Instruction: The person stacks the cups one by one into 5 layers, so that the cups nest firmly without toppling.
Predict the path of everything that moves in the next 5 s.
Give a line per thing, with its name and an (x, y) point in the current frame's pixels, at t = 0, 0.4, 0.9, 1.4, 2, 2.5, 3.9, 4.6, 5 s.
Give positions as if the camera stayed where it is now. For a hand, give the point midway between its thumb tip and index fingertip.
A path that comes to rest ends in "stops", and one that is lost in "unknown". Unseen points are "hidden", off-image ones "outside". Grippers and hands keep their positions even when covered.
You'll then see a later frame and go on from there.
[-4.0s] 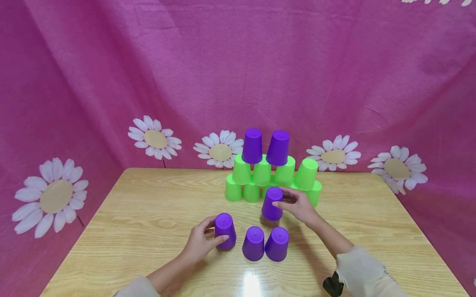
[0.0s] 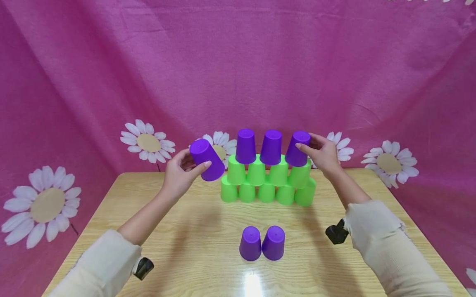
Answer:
purple plastic cup: (207, 160) (207, 162) (209, 155) (211, 147) (217, 139) (228, 131) (245, 118) (252, 119) (257, 120)
purple plastic cup: (274, 243) (274, 243) (274, 243) (274, 243) (274, 243) (274, 243) (273, 243) (279, 237) (282, 234)
left hand: (209, 156) (208, 158) (210, 152) (213, 143) (219, 135) (228, 126) (246, 115) (253, 116) (258, 116)
right hand: (301, 140) (303, 140) (315, 143) (312, 169) (304, 190) (292, 209) (276, 237) (282, 232) (284, 228)

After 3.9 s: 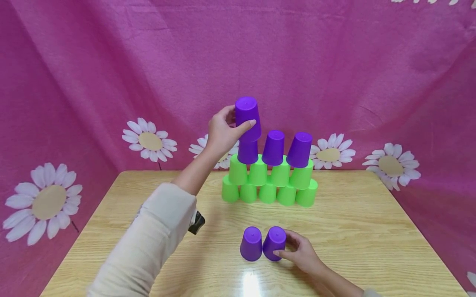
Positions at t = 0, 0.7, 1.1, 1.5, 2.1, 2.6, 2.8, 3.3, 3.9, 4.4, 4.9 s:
purple plastic cup: (248, 118) (255, 119) (260, 120) stops
purple plastic cup: (274, 243) (280, 238) (283, 235) (285, 234) (285, 234) (287, 235) (287, 235) (290, 230) (295, 215) (297, 205) (298, 198)
left hand: (249, 115) (256, 116) (261, 116) (263, 117) (263, 115) (265, 115) (263, 115) (255, 117) (240, 129) (232, 142) (230, 165)
right hand: (277, 238) (283, 232) (286, 229) (287, 228) (287, 228) (289, 228) (289, 229) (292, 224) (298, 210) (300, 200) (300, 195)

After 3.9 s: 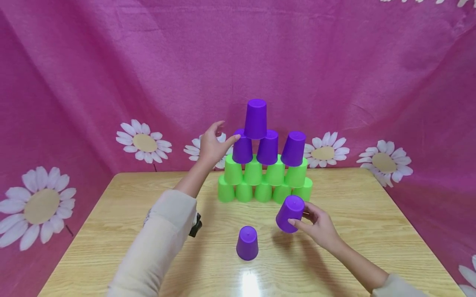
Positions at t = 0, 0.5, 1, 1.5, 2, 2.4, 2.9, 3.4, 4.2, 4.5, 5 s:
purple plastic cup: (290, 214) (292, 203) (293, 197) (293, 185) (294, 174) (292, 162) (291, 153) (293, 140) (291, 122) (290, 117) (288, 116)
left hand: (234, 129) (226, 142) (225, 165) (229, 188) (237, 206) (243, 220) (247, 231) (251, 234) (252, 238) stops
right hand: (293, 208) (295, 199) (295, 193) (296, 181) (297, 170) (295, 161) (293, 152) (295, 139) (293, 120) (291, 114) (289, 113)

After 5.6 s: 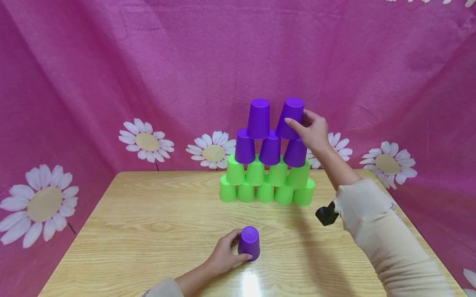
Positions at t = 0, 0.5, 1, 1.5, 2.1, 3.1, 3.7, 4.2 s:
purple plastic cup: (249, 243) (246, 235) (241, 220) (237, 193) (236, 169) (237, 128) (249, 102) (255, 89)
left hand: (253, 239) (248, 230) (244, 216) (240, 192) (238, 169) (241, 130) (252, 108) (257, 95)

